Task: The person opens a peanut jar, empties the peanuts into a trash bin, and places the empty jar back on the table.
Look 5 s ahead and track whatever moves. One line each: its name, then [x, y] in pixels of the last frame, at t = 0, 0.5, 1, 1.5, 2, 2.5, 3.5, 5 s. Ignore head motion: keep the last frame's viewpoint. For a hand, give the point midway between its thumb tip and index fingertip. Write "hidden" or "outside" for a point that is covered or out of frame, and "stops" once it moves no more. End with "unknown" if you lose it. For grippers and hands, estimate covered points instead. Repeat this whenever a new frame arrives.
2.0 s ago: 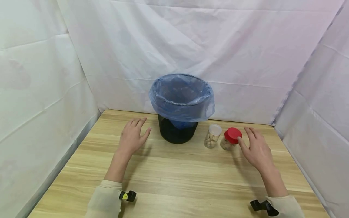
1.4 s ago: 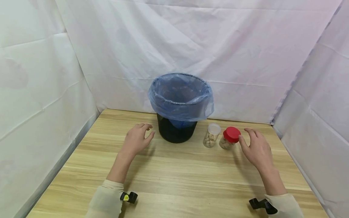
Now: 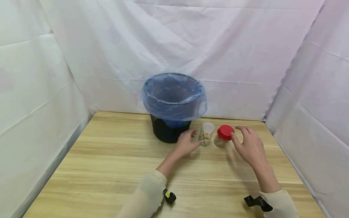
clear peanut jar without red lid: [206, 136] [206, 135] [206, 133] [206, 133] [206, 136] [203, 138] [199, 137] [199, 141]
left hand: [201, 136] [207, 134] [209, 134] [208, 134] [210, 137] [207, 140] [202, 140] [202, 143]

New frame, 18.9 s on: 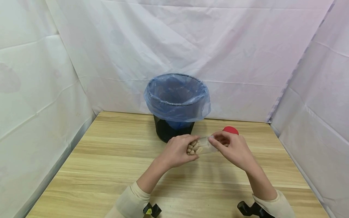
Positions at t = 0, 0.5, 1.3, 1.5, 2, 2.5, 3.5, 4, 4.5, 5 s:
clear peanut jar without red lid: [199, 146] [199, 146] [199, 145] [199, 145] [198, 144] [194, 145] [187, 141] [184, 138] [184, 136] [182, 135]
translucent white jar lid: [212, 143] [211, 141] [213, 140] [213, 140] [217, 137] [219, 136] [215, 136] [210, 141] [208, 150] [206, 152]
left hand: [200, 149] [199, 149] [199, 149] [199, 148] [198, 147] [194, 147] [187, 144] [186, 141] stops
right hand: [210, 139] [209, 140] [211, 140] [211, 140] [214, 136] [216, 135] [214, 135] [206, 141] [204, 150] [203, 155]

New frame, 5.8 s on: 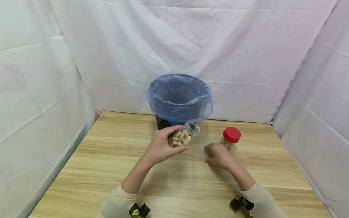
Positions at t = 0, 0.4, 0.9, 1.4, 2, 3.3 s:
clear peanut jar without red lid: [184, 135] [183, 135] [181, 133] [179, 131] [175, 129] [174, 127]
left hand: [186, 139] [186, 138] [184, 137] [181, 134] [178, 132] [176, 130]
right hand: [206, 157] [205, 155] [208, 147] [209, 141] [214, 109] [202, 83]

